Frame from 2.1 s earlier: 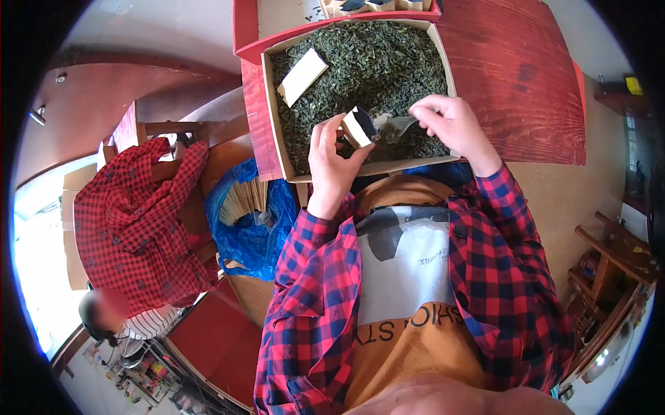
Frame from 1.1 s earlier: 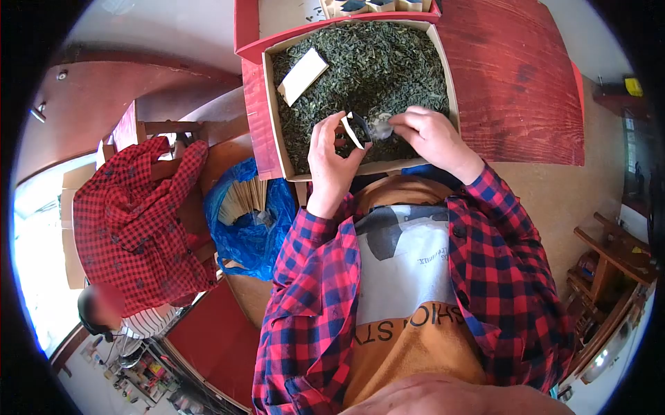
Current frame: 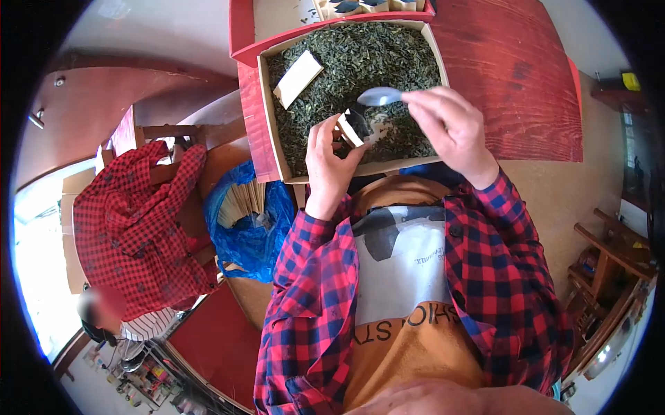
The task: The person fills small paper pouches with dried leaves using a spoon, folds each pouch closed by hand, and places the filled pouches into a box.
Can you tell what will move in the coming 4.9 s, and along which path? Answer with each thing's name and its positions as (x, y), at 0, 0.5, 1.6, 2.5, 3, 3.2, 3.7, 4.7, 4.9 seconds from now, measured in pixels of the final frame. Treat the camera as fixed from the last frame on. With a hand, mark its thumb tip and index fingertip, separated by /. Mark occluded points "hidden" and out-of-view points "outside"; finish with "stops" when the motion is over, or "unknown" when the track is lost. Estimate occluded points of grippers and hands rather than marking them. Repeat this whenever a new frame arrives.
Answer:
clear plastic spoon: (384, 96) hidden (393, 118) (389, 122) stops
small kraft paper pouch: (352, 128) (345, 131) (354, 129) (359, 128) (471, 53) (488, 67) (473, 90) (480, 96) (486, 89)
left hand: (364, 146)/(339, 115) (361, 143)/(334, 114) (364, 147)/(339, 115) (366, 148)/(342, 116) (367, 145)/(345, 118) (365, 145)/(346, 118) (362, 143)/(348, 120) (360, 145)/(352, 128) (360, 146)/(350, 130)
right hand: (415, 109)/(406, 96) (378, 138)/(371, 132) (412, 110)/(404, 107) (377, 149)/(371, 127) (493, 72)/(492, 66) (504, 80)/(506, 75) (486, 95)/(490, 95) (491, 100)/(496, 102) (499, 94)/(505, 95)

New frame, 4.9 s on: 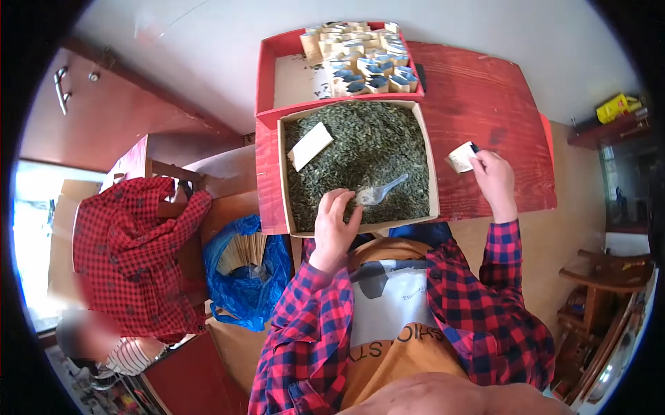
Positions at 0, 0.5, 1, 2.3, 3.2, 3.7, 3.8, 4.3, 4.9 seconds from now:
clear plastic spoon: (380, 192) (380, 192) (380, 192) (380, 192) (380, 192) (369, 179) (363, 178) (383, 166) (378, 189)
small kraft paper pouch: (462, 157) (418, 80) (300, 48) (311, 48) (311, 48) (311, 48) (311, 48) hidden hidden
small kraft paper pouch: (311, 146) (311, 146) (311, 146) (311, 146) (312, 143) (327, 165) (337, 179) (352, 187) (366, 191)
left hand: (358, 208)/(351, 194) (330, 204)/(324, 195) (328, 205)/(322, 196) (332, 206)/(327, 197) (315, 162)/(297, 136) (342, 182)/(320, 156) (354, 194)/(331, 168) (360, 203)/(343, 174) (362, 206)/(349, 178)
right hand: (473, 159)/(478, 160) (442, 82)/(444, 79) (309, 40)/(310, 39) (328, 27)/(327, 16) (402, 188)/(402, 185) (384, 189)/(376, 179) (376, 192)/(366, 182) (398, 162)/(396, 155) (380, 177)/(383, 175)

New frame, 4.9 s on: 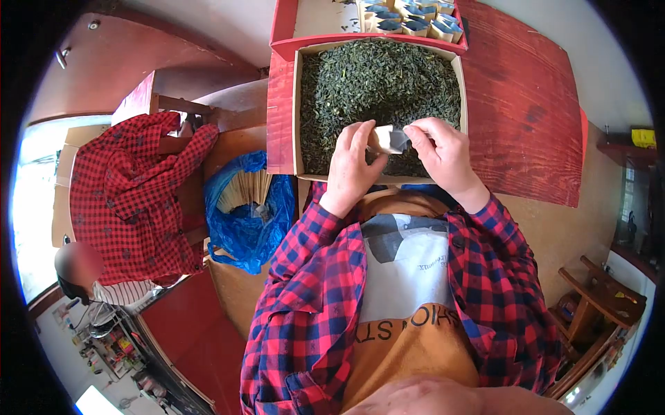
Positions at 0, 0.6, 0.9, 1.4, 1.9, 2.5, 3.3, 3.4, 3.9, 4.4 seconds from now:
clear plastic spoon: (403, 140) (421, 115) (383, 133) (411, 142) (400, 133) (422, 126) (424, 120) (417, 121) (416, 114) hidden
small kraft paper pouch: (388, 139) (366, 128) (367, 131) (375, 134) (377, 138) (374, 135) (380, 136) stops
left hand: (382, 156)/(371, 122) (376, 146)/(356, 118) (377, 148)/(355, 118) (379, 153)/(361, 121) (380, 155)/(366, 123) (381, 151)/(364, 120) (381, 153)/(369, 123) (380, 153)/(368, 123) (381, 152)/(366, 120) (379, 154)/(362, 123)
right hand: (409, 127)/(412, 126) (433, 111)/(430, 107) (394, 142)/(387, 133) (422, 132)/(416, 132) (421, 139)/(414, 132) (429, 131)/(428, 123) (447, 116)/(437, 112) (441, 121)/(431, 113) (430, 128)/(426, 117) (406, 153)/(404, 148)

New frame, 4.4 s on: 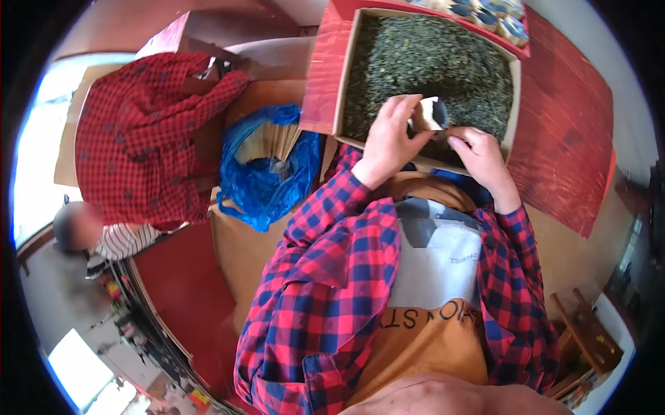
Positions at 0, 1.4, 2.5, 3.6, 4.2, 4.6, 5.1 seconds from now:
small kraft paper pouch: (431, 114) (428, 116) (445, 121) (457, 115) (443, 136) (441, 137) (447, 133)
left hand: (427, 133)/(418, 97) (426, 132)/(420, 95) (297, 269)/(299, 315) outside (443, 151)/(457, 133) (438, 146)/(447, 139) (433, 147)/(440, 141)
right hand: (452, 139)/(450, 134) (477, 127)/(476, 120) (464, 137)/(469, 133) (476, 131)/(482, 129) (462, 155)/(459, 147) (463, 157)/(460, 150) (528, 145)/(537, 133)

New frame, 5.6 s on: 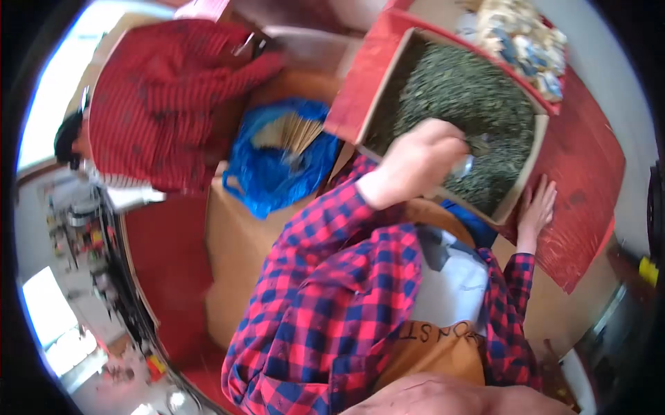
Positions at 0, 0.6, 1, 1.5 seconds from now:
small kraft paper pouch: (462, 165) outside outside outside
left hand: (456, 161)/(461, 154) outside outside (458, 2)/outside
right hand: (529, 187)/(545, 175) (516, 219)/(533, 205) stops

